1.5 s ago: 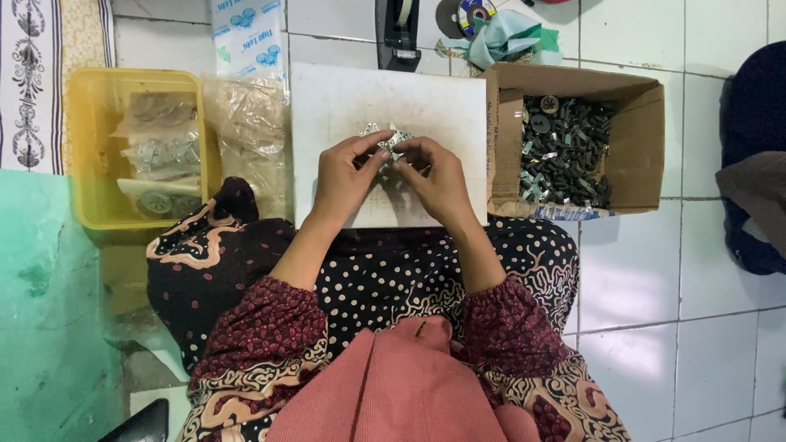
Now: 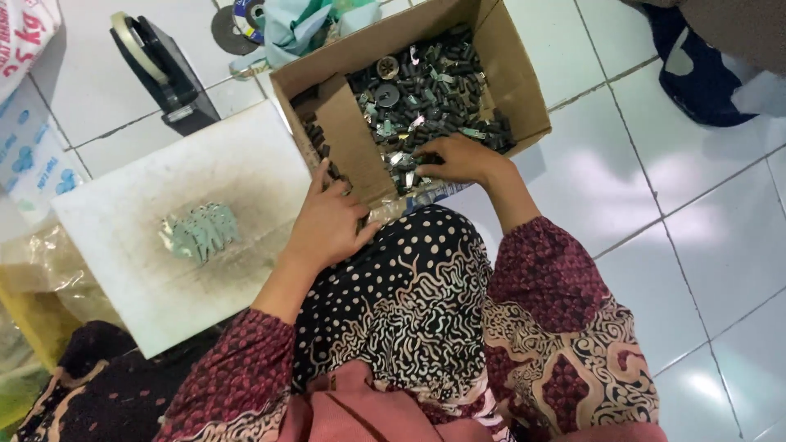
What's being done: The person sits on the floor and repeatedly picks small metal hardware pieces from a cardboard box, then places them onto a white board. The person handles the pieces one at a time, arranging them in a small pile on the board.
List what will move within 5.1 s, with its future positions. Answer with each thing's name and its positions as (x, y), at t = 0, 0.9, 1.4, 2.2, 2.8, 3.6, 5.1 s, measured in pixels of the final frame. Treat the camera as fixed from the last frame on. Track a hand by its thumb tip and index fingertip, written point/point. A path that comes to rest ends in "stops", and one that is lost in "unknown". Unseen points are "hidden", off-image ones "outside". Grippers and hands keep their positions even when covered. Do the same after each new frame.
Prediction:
grey metal disc with a center hole: (387, 95) (380, 123) (378, 139) stops
right hand: (411, 169)/(415, 157) (398, 130)/(385, 99) (465, 69)/(461, 46) (430, 102)/(431, 79) (454, 106)/(444, 112) (440, 136)/(434, 131) (476, 110)/(467, 96)

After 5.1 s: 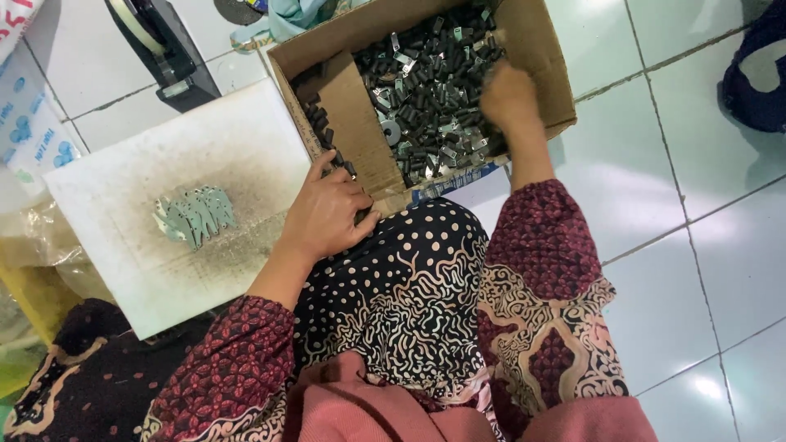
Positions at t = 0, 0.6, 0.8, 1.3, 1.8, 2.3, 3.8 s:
small flat silver metal piece: hidden hidden hidden hidden (401, 37) (410, 49) (396, 70)
right hand: (499, 102)/(490, 85) (430, 104)/(426, 115) (410, 143)/(404, 146) (409, 172)/(407, 174) (399, 41)/(392, 43) (407, 52)/(402, 57) (405, 90)/(401, 84)

